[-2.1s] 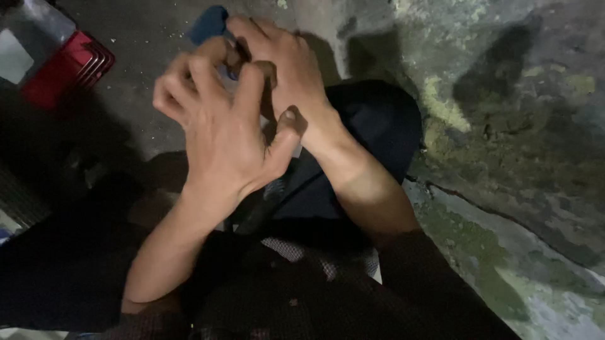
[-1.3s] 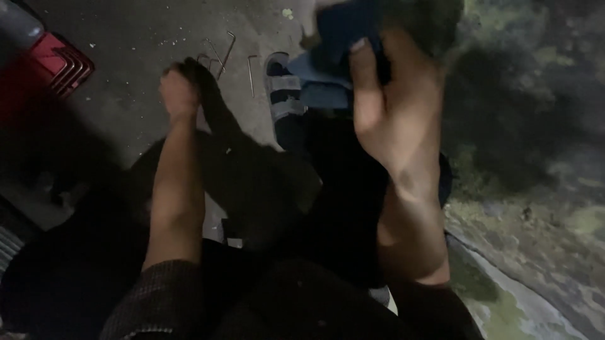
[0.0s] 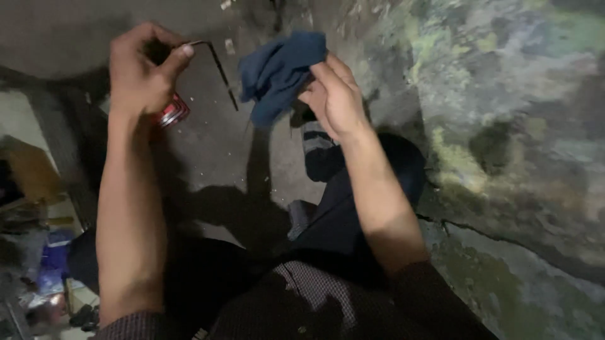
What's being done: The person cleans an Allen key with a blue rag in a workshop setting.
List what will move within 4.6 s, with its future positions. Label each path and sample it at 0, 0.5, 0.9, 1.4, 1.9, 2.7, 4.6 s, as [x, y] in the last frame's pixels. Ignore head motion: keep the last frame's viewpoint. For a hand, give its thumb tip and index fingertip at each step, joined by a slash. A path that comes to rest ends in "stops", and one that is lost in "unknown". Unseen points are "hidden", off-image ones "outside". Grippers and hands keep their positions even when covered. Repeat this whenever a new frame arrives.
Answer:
blue rag: [277, 71] [215, 148] [223, 152] [214, 163] [211, 173] [215, 166] [207, 164]
long metal Allen key: [220, 70] [202, 86] [186, 100] [164, 119] [191, 126] [147, 145] hidden
left hand: [189, 54]/[182, 53] [187, 132]/[181, 130] [195, 149]/[198, 139] [140, 123]/[146, 121] [168, 123]/[173, 111] [118, 125]/[133, 117] outside
right hand: [315, 65]/[295, 50] [216, 117]/[201, 118] [217, 124]/[202, 132] [205, 142]/[206, 140] [206, 148]/[201, 154] [219, 148]/[221, 142] [202, 154]/[208, 150]

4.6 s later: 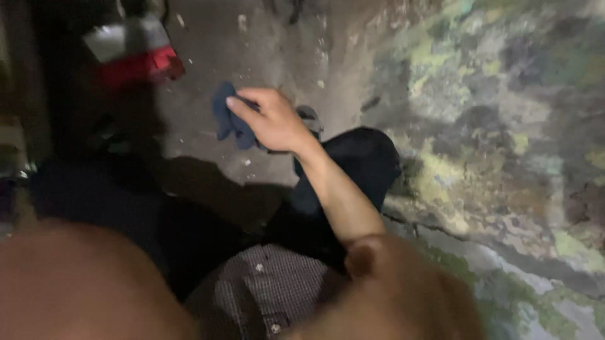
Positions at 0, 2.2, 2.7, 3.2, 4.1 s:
blue rag: [230, 116] [231, 114] [230, 111] [255, 128] [262, 105]
right hand: [230, 103]/[232, 105] [233, 99]/[234, 99] [235, 97]/[230, 102] [241, 96]/[235, 103] [272, 73]/[254, 90]

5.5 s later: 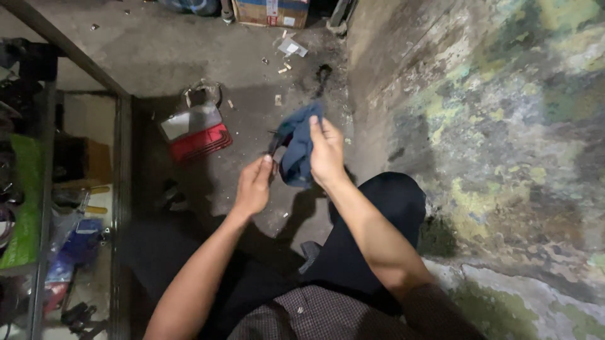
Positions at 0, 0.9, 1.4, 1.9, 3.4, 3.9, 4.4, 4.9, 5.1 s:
blue rag: [299, 146] [270, 154] [263, 151] [261, 178] [295, 140] [293, 155] [293, 153] [300, 141] [288, 146]
long metal Allen key: [273, 149] hidden hidden [240, 140] [259, 129] [264, 137] [264, 135] [247, 122] [257, 131]
left hand: [268, 158]/[269, 174] [256, 148]/[249, 148] [255, 150]/[254, 161] [214, 130]/[223, 146] [257, 142]/[252, 140] [255, 146]/[253, 140] [255, 146]/[250, 143] [237, 136]/[232, 131] [247, 140]/[241, 134]
right hand: [314, 118]/[300, 121] [270, 148]/[269, 143] [264, 153]/[264, 140] [258, 159]/[261, 159] [310, 114]/[294, 117] [290, 129]/[277, 137] [287, 132]/[284, 132] [313, 111]/[303, 118] [311, 111]/[298, 117]

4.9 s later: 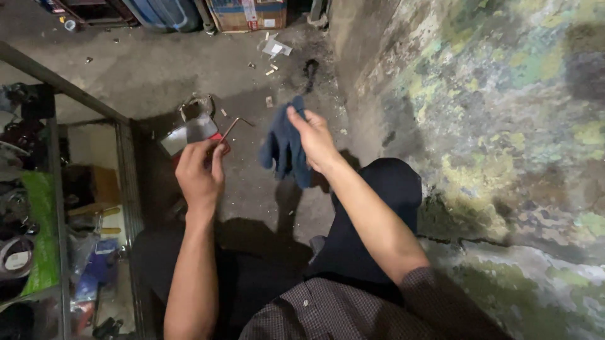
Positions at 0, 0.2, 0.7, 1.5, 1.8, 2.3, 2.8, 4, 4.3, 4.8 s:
blue rag: [285, 142] [274, 148] [265, 156] [260, 170] [278, 131] [249, 214] [260, 150] [262, 152] [248, 165] [245, 178]
long metal Allen key: [228, 131] [239, 139] [245, 143] [251, 147] [252, 149] [217, 165] [242, 150] [245, 154] [230, 152] [208, 149]
left hand: [220, 146]/[215, 142] [230, 149]/[224, 144] [239, 152]/[232, 146] [239, 150]/[234, 147] [246, 166]/[242, 152] [210, 140]/[207, 136] [238, 155]/[239, 162] [241, 159]/[237, 157] [235, 154]/[233, 153] [177, 140]/[180, 141]
right hand: [292, 109]/[284, 118] [290, 110]/[278, 117] [266, 133]/[259, 128] [270, 135]/[262, 136] [279, 122]/[280, 114] [245, 196]/[242, 189] [264, 143]/[260, 137] [256, 151]/[258, 141] [245, 157]/[245, 150] [239, 173]/[239, 168]

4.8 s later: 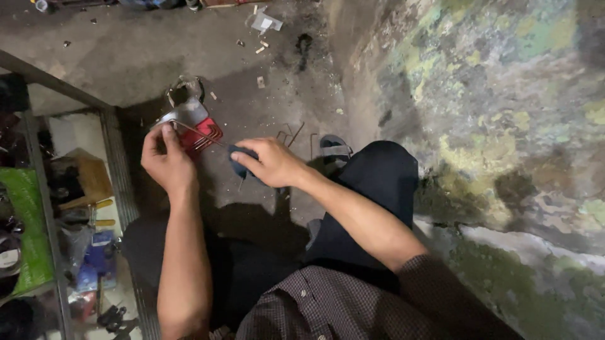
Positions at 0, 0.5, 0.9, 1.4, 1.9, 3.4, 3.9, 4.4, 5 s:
blue rag: [241, 161] [246, 157] [244, 164] [261, 155] [248, 133] [255, 162] [263, 149] [270, 147] [269, 113]
long metal Allen key: [201, 133] [206, 123] [211, 125] [207, 124] [223, 131] [204, 114] [221, 95] [245, 97] [272, 99]
left hand: [167, 125]/[171, 126] [209, 125]/[217, 126] [210, 130]/[219, 129] [211, 128]/[216, 126] [221, 133]/[222, 127] [226, 126]/[225, 120] [236, 121]/[238, 109] [227, 120]/[227, 113] [266, 141]/[273, 154]
right hand: [234, 157]/[234, 151] [238, 160]/[236, 142] [241, 159]/[234, 150] [255, 130]/[254, 124] [253, 131]/[247, 121] [252, 143]/[248, 138] [260, 140]/[253, 133] [272, 119]/[263, 116] [281, 110]/[273, 104]

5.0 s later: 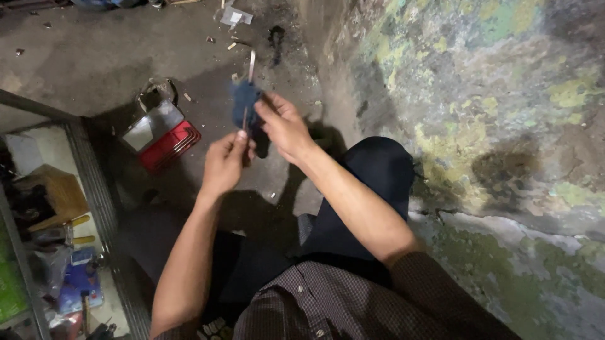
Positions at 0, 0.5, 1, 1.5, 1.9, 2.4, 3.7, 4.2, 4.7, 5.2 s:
blue rag: [247, 107] [243, 106] [275, 95] [243, 135] [244, 143] [244, 170] [245, 153] [241, 150] [244, 159] [254, 130]
long metal Allen key: [249, 93] [261, 103] [234, 120] [208, 133] [199, 134] [212, 147] hidden [219, 102] [224, 106] [183, 107]
left hand: [246, 136]/[255, 149] [255, 141]/[256, 161] [212, 128]/[215, 150] [157, 109]/[174, 116] [155, 108]/[171, 114] [190, 113]/[198, 115] [230, 124]/[238, 123] [224, 121]/[236, 125] [225, 123]/[232, 124] [191, 120]/[197, 127]
right hand: [258, 103]/[250, 97] [278, 86]/[273, 84] [296, 74]/[274, 72] [264, 112]/[250, 112] [264, 121]/[241, 129] [237, 172]/[243, 166] [254, 116]/[236, 124] [239, 135]/[232, 142] [236, 138]/[230, 140] [271, 96]/[255, 96]

